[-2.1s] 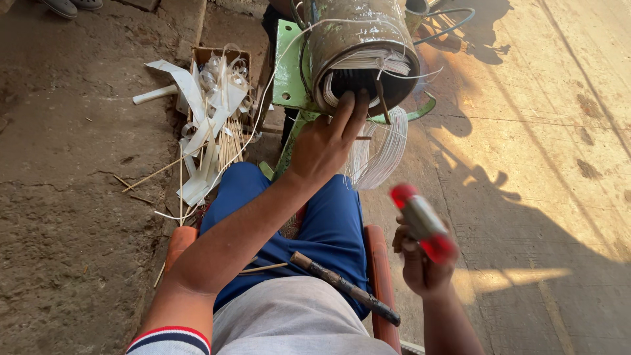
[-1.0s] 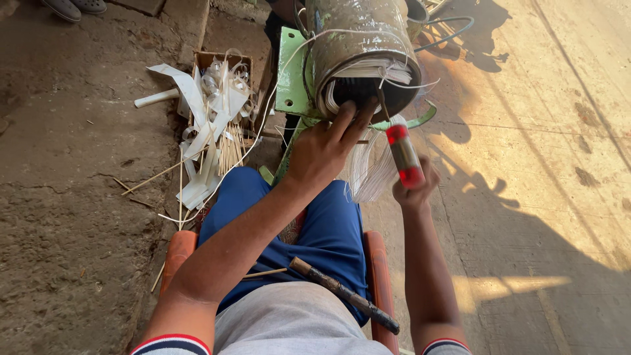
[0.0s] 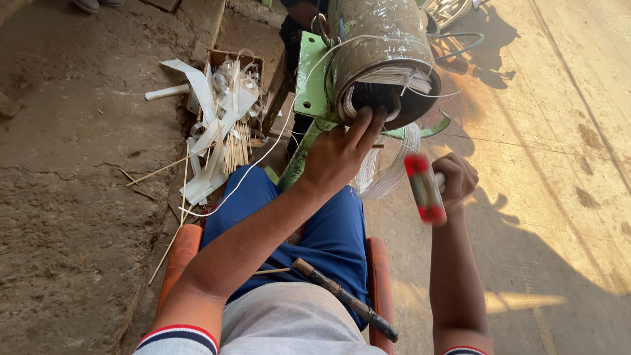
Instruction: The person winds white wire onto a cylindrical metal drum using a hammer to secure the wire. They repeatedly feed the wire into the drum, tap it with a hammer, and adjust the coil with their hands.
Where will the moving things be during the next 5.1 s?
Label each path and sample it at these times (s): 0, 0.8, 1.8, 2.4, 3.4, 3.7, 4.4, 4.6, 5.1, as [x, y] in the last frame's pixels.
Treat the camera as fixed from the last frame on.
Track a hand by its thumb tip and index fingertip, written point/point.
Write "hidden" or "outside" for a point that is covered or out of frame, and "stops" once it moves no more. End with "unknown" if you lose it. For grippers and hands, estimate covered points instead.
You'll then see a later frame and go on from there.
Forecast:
red-tipped mallet: [426, 187] [398, 193] [406, 131] [401, 115] [337, 281] [407, 282] stops
thin wooden wedge stick: hidden hidden hidden hidden hidden [381, 245] [387, 111] [392, 109] [384, 106]
left hand: [362, 133]/[380, 106] [360, 136]/[375, 107] [363, 135]/[377, 106] [364, 138]/[375, 112] [353, 249]/[369, 228] [400, 263]/[428, 229] [349, 147]/[376, 114] [348, 150]/[376, 113] [362, 149]/[362, 134]
right hand: [425, 157]/[434, 160] [433, 173]/[441, 166] [436, 144]/[445, 146] [428, 139]/[442, 148] [347, 299]/[344, 288] [378, 247]/[394, 245] [401, 133]/[409, 134] [407, 131]/[414, 133] [386, 141]/[393, 143]

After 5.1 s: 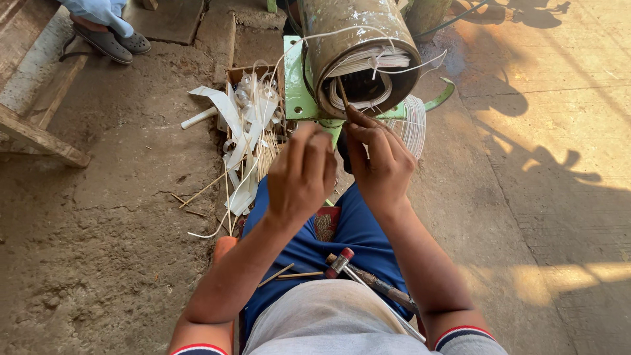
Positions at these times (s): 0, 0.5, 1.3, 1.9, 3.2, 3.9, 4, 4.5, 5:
red-tipped mallet: [346, 268] [346, 268] [346, 268] [343, 280] [377, 240] [349, 211] [345, 146] [372, 226] [338, 154]
thin wooden wedge stick: [343, 95] [340, 92] [336, 81] [327, 95] stops
left hand: [331, 142]/[324, 129] [333, 82]/[322, 37] [324, 80]/[314, 36] [369, 134]/[360, 99] [346, 135]/[356, 102] [347, 132]/[359, 102] [343, 137]/[359, 103] [348, 138]/[362, 111] [361, 135]/[359, 107]
right hand: [350, 130]/[355, 131] [343, 127]/[346, 129] [340, 112]/[341, 108] [384, 309]/[381, 288] [415, 270]/[418, 271] [404, 166]/[421, 156] [410, 145]/[432, 137] [415, 161]/[440, 146] [412, 142]/[434, 129]

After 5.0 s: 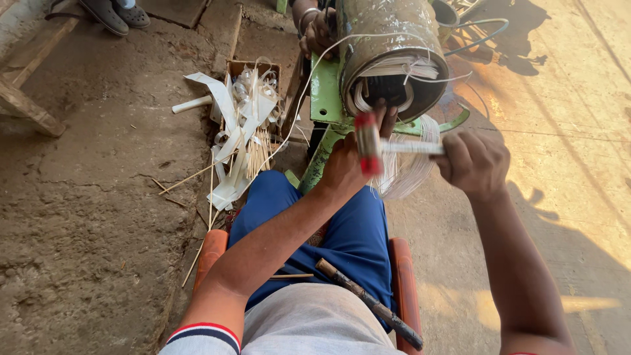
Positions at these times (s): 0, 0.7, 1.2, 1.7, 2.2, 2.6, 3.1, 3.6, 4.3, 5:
red-tipped mallet: [381, 146] [388, 183] [384, 110] [396, 140] [413, 109] [407, 117] [485, 184] [511, 206] [433, 151] [422, 121]
cylindrical metal drum with white wire windings: [390, 55] [390, 55] [390, 55] [390, 55] [390, 55] [390, 55] [386, 51] [378, 46] [399, 60] [401, 57]
left hand: [380, 137]/[387, 109] [371, 141]/[388, 110] [370, 142]/[391, 113] [377, 151]/[383, 120] [350, 138]/[348, 124] [325, 108]/[319, 100] outside [301, 27]/[297, 6] [359, 105]/[341, 82] [368, 92]/[363, 53]
right hand: [432, 150]/[452, 141] [432, 157]/[456, 148] [434, 133]/[456, 140] [439, 165]/[444, 167] [408, 182]/[421, 150] [432, 189]/[433, 160] [475, 240]/[489, 219] [485, 255]/[504, 232] [442, 225]/[453, 201] [433, 198]/[439, 167]

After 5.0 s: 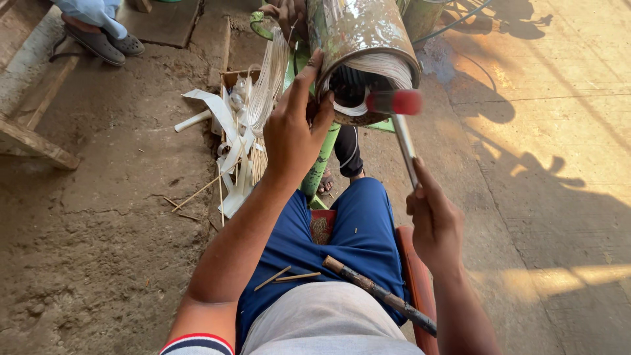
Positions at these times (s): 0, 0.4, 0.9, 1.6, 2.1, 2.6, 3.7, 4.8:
red-tipped mallet: [397, 115] [400, 116] [340, 195] [342, 255] [348, 264] stops
cylindrical metal drum with white wire windings: [362, 55] [367, 54] [361, 56] [347, 47] [363, 53] [349, 64] [357, 57] [354, 58]
left hand: [332, 96]/[316, 59] [320, 99]/[316, 62] [320, 97]/[310, 66] [242, 46]/[227, 25] [376, 158]/[383, 131] [349, 128]/[356, 103] [345, 144]/[349, 117] [280, 80]/[279, 61]
right hand: [418, 193]/[418, 161] [382, 186]/[390, 158] [372, 232]/[368, 208] [383, 288]/[383, 278] [382, 308]/[386, 296] [351, 278]/[368, 267] [374, 213]/[384, 207] [386, 187]/[390, 191]

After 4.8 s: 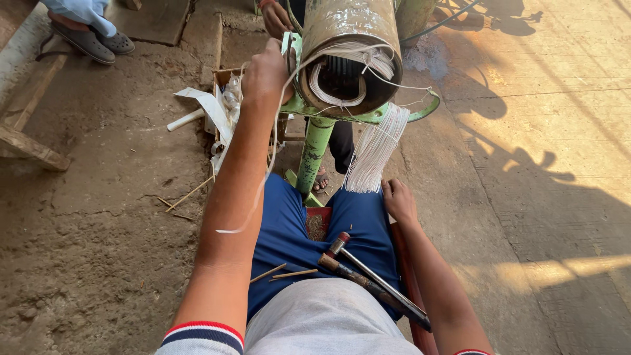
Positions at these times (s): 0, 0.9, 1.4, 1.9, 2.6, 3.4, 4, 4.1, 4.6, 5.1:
left hand: [275, 75]/[273, 56] [281, 57]/[272, 56] [282, 60]/[272, 62] [285, 66]/[273, 53] [285, 63]/[273, 53] [279, 66]/[272, 51] [284, 63]/[274, 52] stops

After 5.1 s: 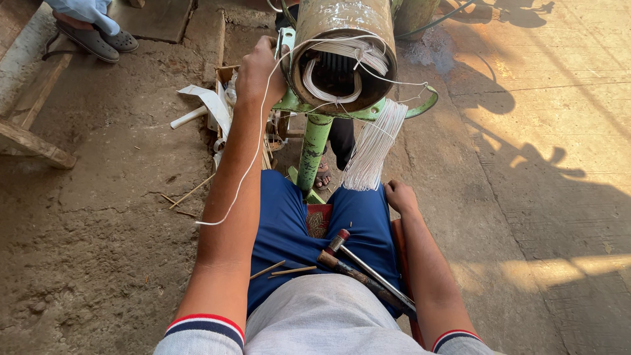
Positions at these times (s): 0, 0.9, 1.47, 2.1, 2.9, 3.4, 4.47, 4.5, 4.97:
right hand: [385, 185]/[388, 188] [385, 184]/[388, 188] [385, 184]/[388, 187] [472, 107]/[467, 96] [436, 39]/[413, 54] [443, 43]/[416, 58] stops

